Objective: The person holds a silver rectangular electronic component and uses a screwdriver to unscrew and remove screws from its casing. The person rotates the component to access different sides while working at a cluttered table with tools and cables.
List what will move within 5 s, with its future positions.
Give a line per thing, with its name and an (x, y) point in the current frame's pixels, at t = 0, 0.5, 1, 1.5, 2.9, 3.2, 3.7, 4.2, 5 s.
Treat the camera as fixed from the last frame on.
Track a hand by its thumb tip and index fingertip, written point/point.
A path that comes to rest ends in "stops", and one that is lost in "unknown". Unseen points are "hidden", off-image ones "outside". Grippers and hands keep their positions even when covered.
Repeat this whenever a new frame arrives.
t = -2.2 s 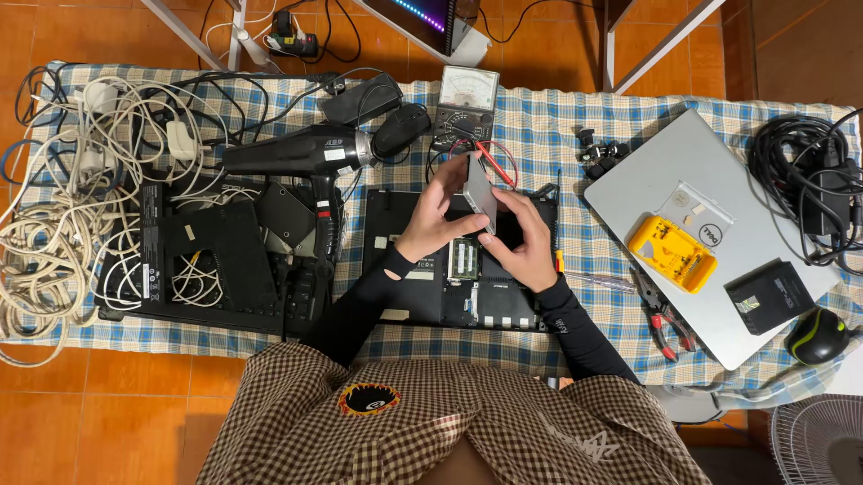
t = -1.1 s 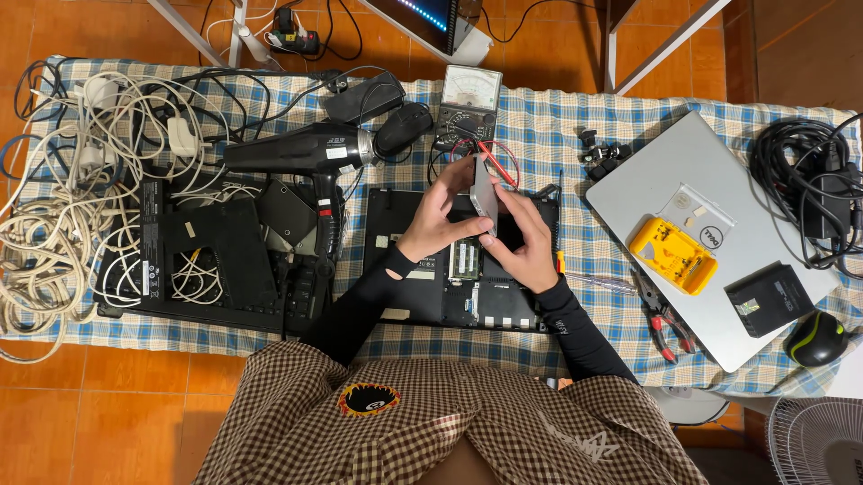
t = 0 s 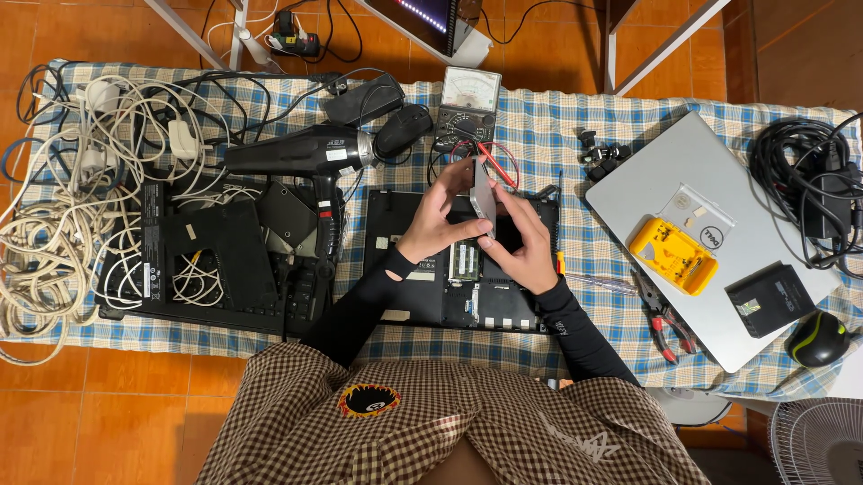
silver Transcend SSD: (483, 197) (483, 196) (483, 196) (484, 197) (472, 238) (469, 253) (466, 265) stops
left hand: (487, 227)/(478, 158) (487, 227)/(477, 157) (488, 228)/(478, 158) (488, 230)/(478, 160) (450, 242)/(454, 220) (444, 257)/(444, 230) (443, 273)/(440, 238) (446, 281)/(440, 237) (445, 283)/(442, 240)
right hand: (478, 239)/(498, 186) (480, 238)/(499, 186) (480, 238)/(499, 186) (479, 240)/(496, 188) (500, 263)/(487, 256) (497, 276)/(483, 268) (490, 292)/(482, 280) (494, 288)/(484, 279) (495, 287)/(485, 278)

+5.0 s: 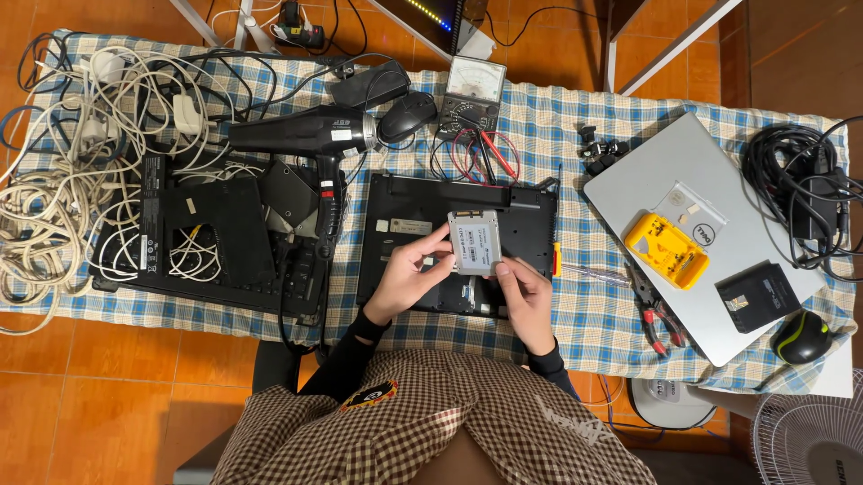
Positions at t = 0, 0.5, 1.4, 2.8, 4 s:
silver Transcend SSD: (475, 242) (469, 245) (458, 241) (457, 257) (450, 255)
left hand: (451, 262)/(450, 221) (444, 247)/(447, 222) (467, 264)/(453, 218) (456, 280)/(458, 224) (437, 266)/(458, 222)
right hand: (500, 268)/(490, 260) (494, 269)/(488, 261) (459, 279)/(469, 257) (474, 271)/(472, 258) (474, 281)/(476, 260)

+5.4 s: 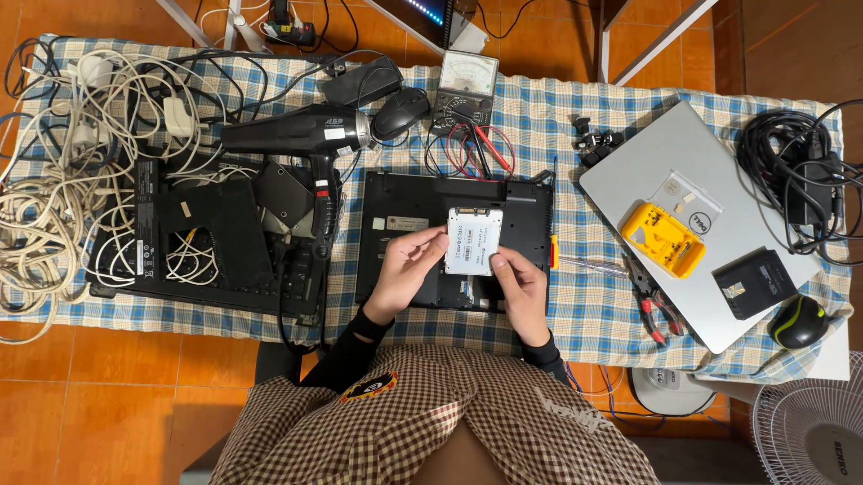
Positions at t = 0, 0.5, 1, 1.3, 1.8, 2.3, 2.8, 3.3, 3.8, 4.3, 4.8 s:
silver Transcend SSD: (472, 241) (474, 242) (469, 237) (470, 234) (453, 217) (396, 229) (350, 221) (286, 149) (288, 151) (362, 124) (455, 90)
left hand: (443, 241)/(455, 226) (446, 243)/(456, 233) (444, 235)/(448, 214) (444, 240)/(446, 214) (426, 228)/(430, 210) (406, 249)/(386, 211) (341, 219)/(361, 194) (287, 158)/(289, 129) (257, 163)/(292, 126) (340, 126)/(372, 116) (401, 84)/(474, 82)
right hand: (497, 260)/(487, 246) (498, 258)/(489, 245) (492, 258)/(486, 250) (495, 249)/(487, 235) (479, 231)/(478, 216) (415, 250)/(417, 247) (447, 256)/(445, 251) (529, 176)/(521, 184) (521, 177)/(516, 189) (513, 180)/(510, 186) (507, 184)/(505, 189)

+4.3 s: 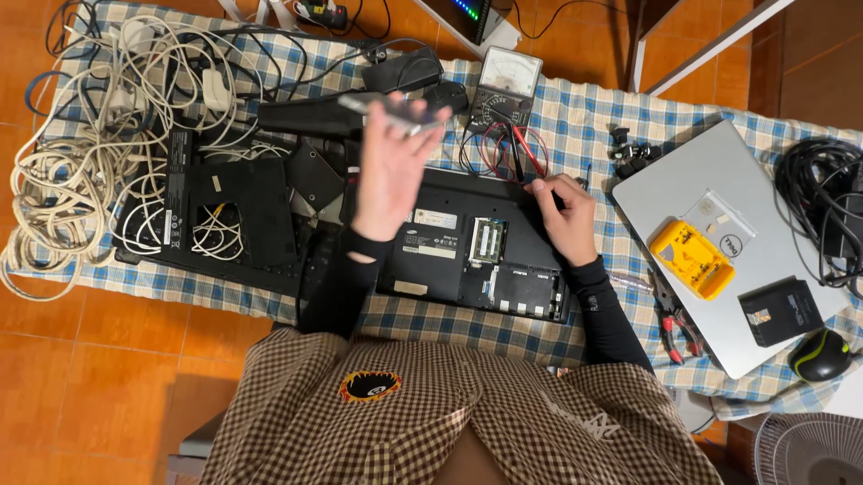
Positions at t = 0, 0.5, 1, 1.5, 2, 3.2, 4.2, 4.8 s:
silver Transcend SSD: (391, 113) (492, 86) (501, 100) (528, 132) (521, 121) (532, 125) (522, 112) (524, 114)
left hand: (369, 113)/(402, 105) (438, 76)/(511, 79) (452, 81)/(490, 87) (477, 108)/(526, 120) (481, 106)/(516, 89) (546, 174)/(520, 78) (520, 132)/(487, 58) (524, 135)/(487, 64)
right hand: (537, 183)/(532, 189) (530, 186)/(527, 191) (577, 139)/(580, 122) (543, 153)/(563, 135) (550, 154)/(563, 135) (544, 169)/(551, 113) (547, 163)/(566, 128) (553, 156)/(568, 129)

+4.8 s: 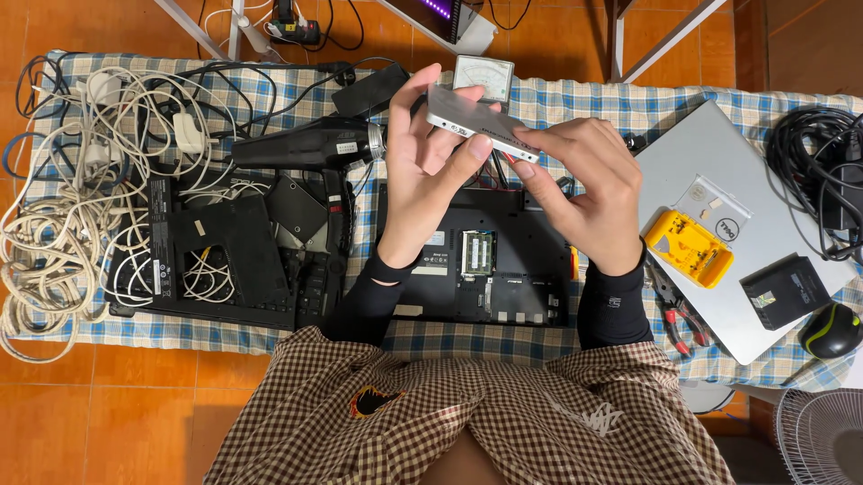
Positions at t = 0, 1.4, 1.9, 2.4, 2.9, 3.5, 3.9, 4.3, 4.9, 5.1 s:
silver Transcend SSD: (481, 124) (480, 131) (471, 132) (470, 137) (464, 139) (479, 132) (480, 137) (474, 139) (472, 138) (458, 135)
left hand: (484, 145)/(437, 76) (477, 170)/(435, 86) (443, 162)/(437, 77) (458, 160)/(427, 96) (465, 165)/(415, 103) (473, 165)/(417, 78) (477, 166)/(431, 92) (478, 166)/(428, 95) (495, 166)/(432, 88) (482, 159)/(420, 90)
right hand: (517, 162)/(526, 135) (511, 181)/(532, 146) (495, 189)/(518, 161) (498, 181)/(520, 157) (494, 175)/(514, 153) (524, 131)/(490, 154) (516, 135)/(487, 153) (518, 132)/(492, 153) (526, 135)/(492, 139) (557, 161)/(535, 159)

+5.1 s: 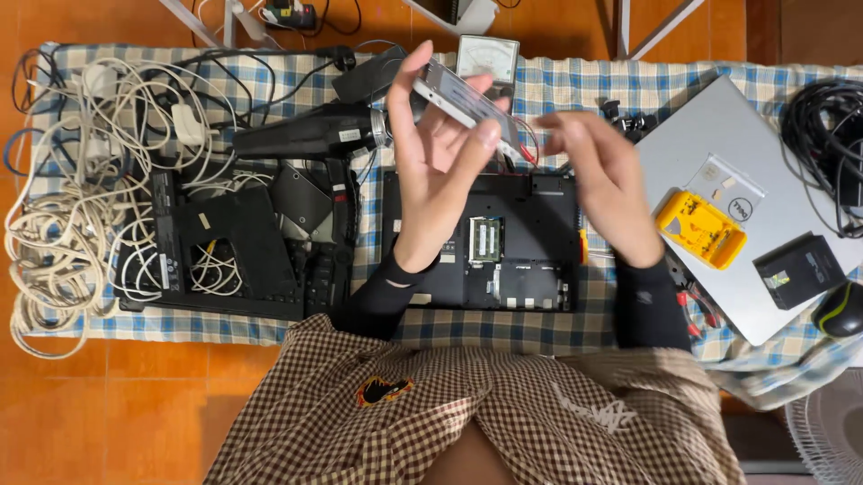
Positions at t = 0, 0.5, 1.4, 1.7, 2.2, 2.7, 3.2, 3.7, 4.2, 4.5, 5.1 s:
silver Transcend SSD: (467, 105) (379, 54) (529, 118) (540, 156) (541, 157) (530, 139) (494, 98) (515, 97) (512, 102) (527, 120) (548, 130)
yellow and red handled screwdriver: (584, 238) (584, 238) (584, 238) (584, 238) (584, 238) (584, 238) (584, 238) (584, 238) (637, 217) (761, 187) (755, 117)
left hand: (492, 129)/(426, 60) (389, 75)/(319, 32) (492, 156)/(504, 53) (491, 191)/(530, 86) (485, 183)/(536, 82) (470, 149)/(523, 66) (449, 94)/(517, 63) (507, 106)/(485, 60) (514, 120)/(475, 61) (541, 136)/(506, 69) (571, 146)/(563, 90)
right hand: (568, 129)/(546, 129) (645, 232)/(662, 213) (650, 273)/(665, 265) (649, 276)/(664, 268) (647, 278)/(662, 271) (647, 274)/(662, 271) (638, 274)/(657, 272) (615, 231)/(631, 214) (613, 232)/(619, 216) (738, 199)/(730, 197) (838, 224)/(780, 199)

